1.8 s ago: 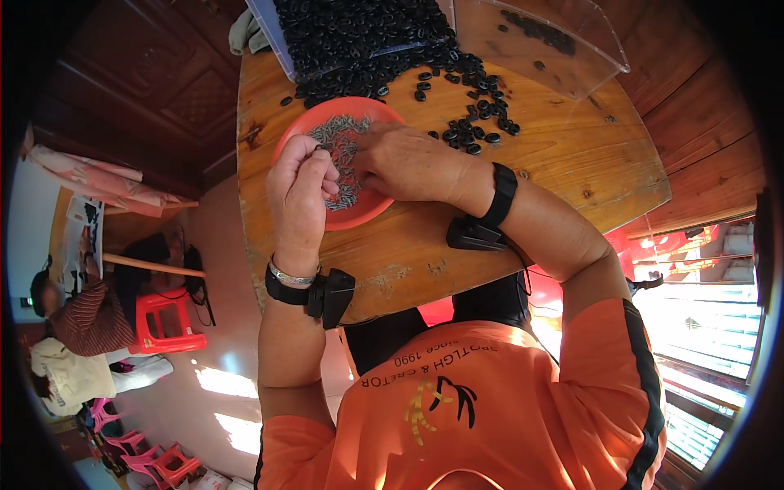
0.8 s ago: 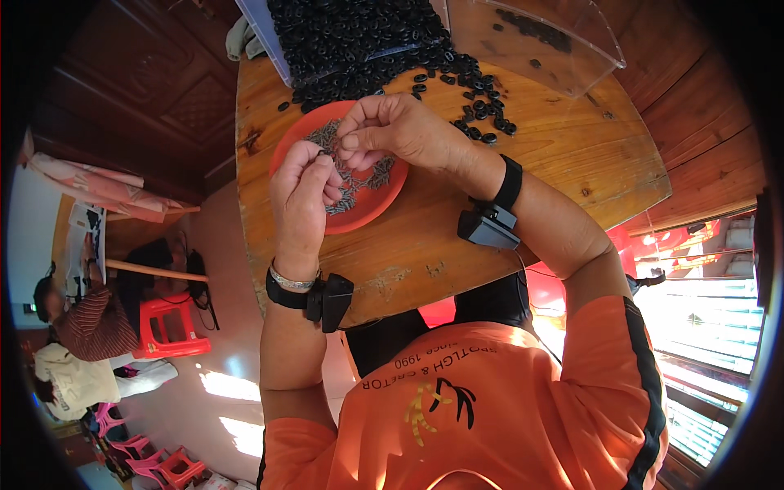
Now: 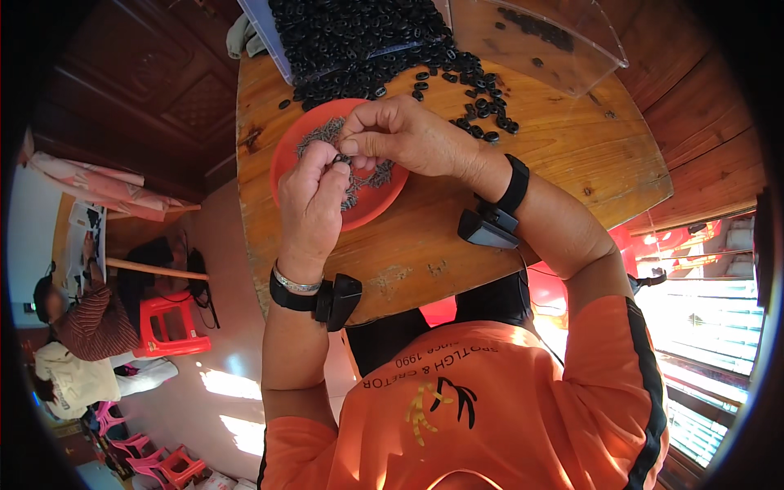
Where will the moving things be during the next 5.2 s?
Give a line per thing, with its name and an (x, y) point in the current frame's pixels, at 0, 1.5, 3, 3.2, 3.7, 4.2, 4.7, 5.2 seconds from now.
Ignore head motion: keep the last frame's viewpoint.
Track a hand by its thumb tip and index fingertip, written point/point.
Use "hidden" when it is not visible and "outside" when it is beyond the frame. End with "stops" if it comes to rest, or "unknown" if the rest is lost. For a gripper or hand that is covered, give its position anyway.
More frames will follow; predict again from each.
small black plastic plunger: (341, 159) (342, 163) (339, 158) (337, 157) (330, 156) (327, 156) stops
black oval plastic shell: hidden hidden hidden (391, 87) (352, 121) (344, 136) (339, 148) (338, 154)
left hand: (341, 164)/(342, 172) (345, 165)/(350, 170) (337, 163)/(341, 169) (335, 161)/(341, 167) (330, 161)/(334, 165) (327, 161)/(331, 165) (311, 156)/(326, 161) (313, 158)/(328, 163)
right hand: (346, 147)/(344, 153) (351, 155)/(355, 156) (432, 93)/(427, 85) (399, 92)/(388, 81) (364, 123)/(346, 110) (350, 148)/(333, 132) (350, 146)/(340, 140) (347, 155)/(336, 151)

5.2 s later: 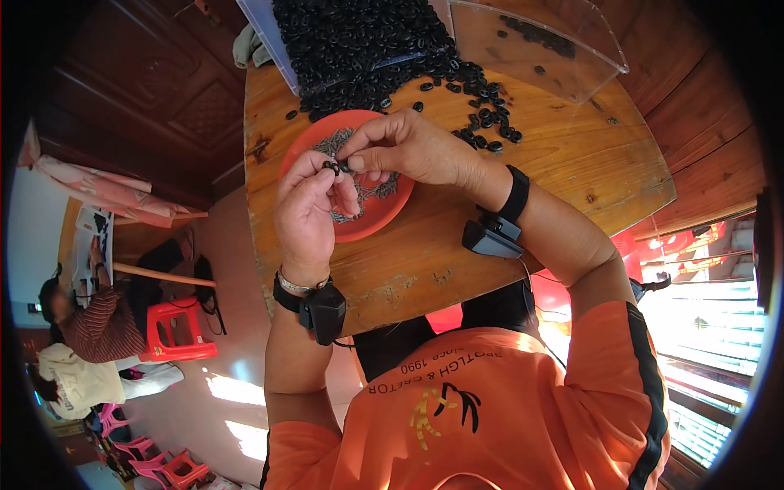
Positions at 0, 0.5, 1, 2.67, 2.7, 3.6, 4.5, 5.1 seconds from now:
black oval plastic shell: (344, 165) (347, 159) (355, 143) (342, 156) (342, 156) (337, 161) stops
left hand: (320, 170)/(335, 175) (326, 170)/(342, 173) (332, 167)/(343, 173) (336, 171)/(343, 179) stops
right hand: (353, 166)/(342, 163) (350, 155)/(341, 159) (363, 130)/(356, 133) (352, 156)/(339, 148) (353, 155)/(340, 147) (349, 179)/(336, 157) (352, 183)/(332, 159) (352, 182)/(333, 163)

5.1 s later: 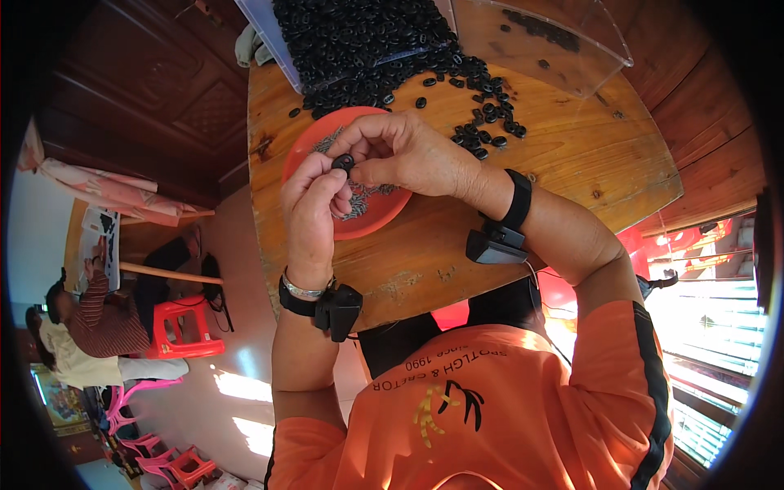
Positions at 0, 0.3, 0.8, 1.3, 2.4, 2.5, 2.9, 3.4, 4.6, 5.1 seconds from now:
left hand: (336, 171)/(341, 180) (334, 169)/(339, 182) (334, 169)/(339, 182) (344, 166)/(337, 160) (339, 168)/(326, 144) (339, 166)/(328, 143) (334, 164)/(343, 169) stops
right hand: (354, 179)/(335, 160) (356, 176)/(335, 159) (354, 176)/(333, 158) (357, 165)/(335, 147) (356, 162)/(331, 144) (356, 162)/(332, 143) (360, 174)/(333, 156) (359, 173)/(335, 154) (359, 173)/(335, 159) (358, 166)/(338, 153)

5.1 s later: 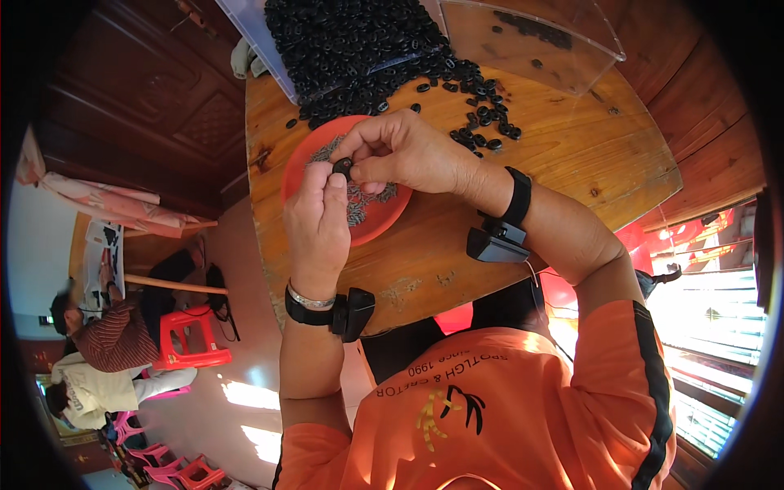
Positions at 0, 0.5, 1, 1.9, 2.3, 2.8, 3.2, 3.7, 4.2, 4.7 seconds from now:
left hand: (336, 178)/(339, 177) (353, 177)/(339, 171) (345, 178)/(336, 168) (331, 174)/(333, 160) (349, 170)/(351, 171) (352, 171)/(352, 173) (350, 171)/(350, 173) stops
right hand: (355, 175)/(335, 163) (359, 167)/(338, 158) (350, 170)/(329, 162) (486, 1)/outside (420, 94)/(416, 91) (464, 144)/(470, 130) (448, 110)/(452, 108) (442, 124)/(440, 119) (452, 114)/(452, 112) (447, 124)/(446, 118)

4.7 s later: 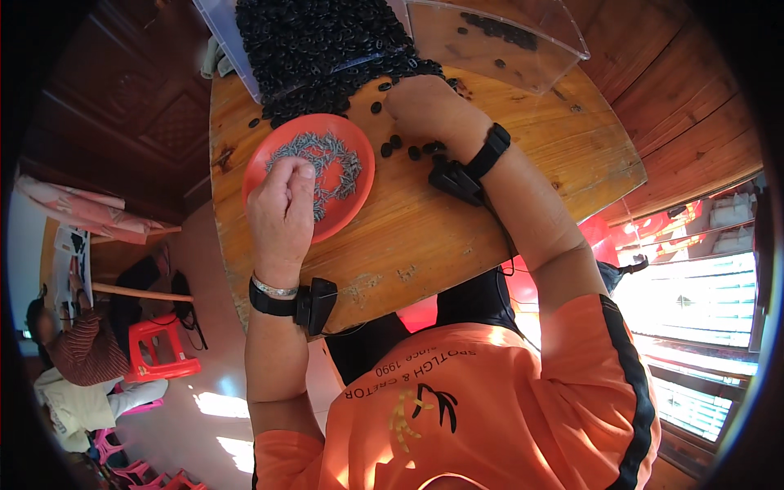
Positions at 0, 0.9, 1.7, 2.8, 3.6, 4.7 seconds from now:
red plastic bowl of springs: (309, 180) (309, 180) (309, 180) (309, 180) (331, 191) (328, 192)
small black plastic plunger: hidden (317, 160) (299, 176) (277, 163) (284, 166) (291, 167)
left hand: (306, 169)/(307, 172) (314, 169)/(321, 174) (286, 168)/(301, 177) (273, 165)/(284, 169) (280, 169)/(290, 175) (288, 170)/(299, 176)
right hand: (408, 121)/(407, 116) (322, 156)/(311, 154) (308, 174)/(298, 165) (328, 199)/(325, 195) (343, 188)/(334, 176) (319, 145)/(322, 153)

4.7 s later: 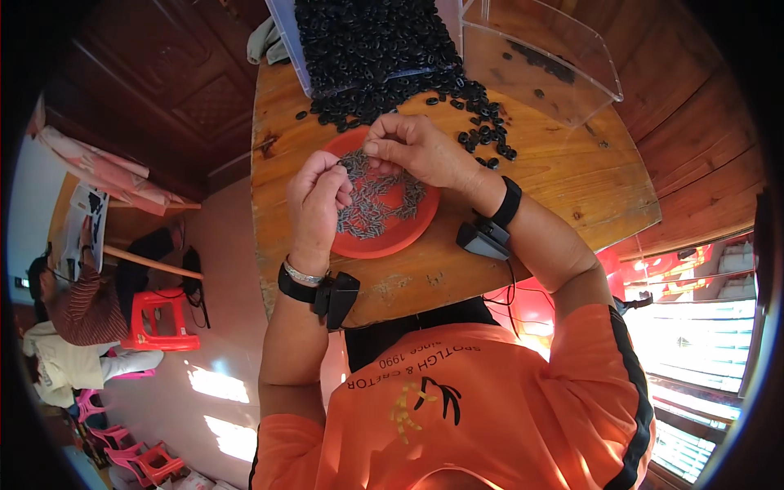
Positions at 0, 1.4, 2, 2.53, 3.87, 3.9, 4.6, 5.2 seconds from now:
left hand: (336, 166)/(346, 173) (351, 170)/(356, 174) (345, 168)/(354, 173) (348, 171)/(355, 174) (354, 172)/(359, 175) (353, 172)/(358, 174) (348, 165)/(354, 171) (349, 172)/(357, 181)
right hand: (369, 148)/(370, 155) (359, 157)/(359, 167) stops

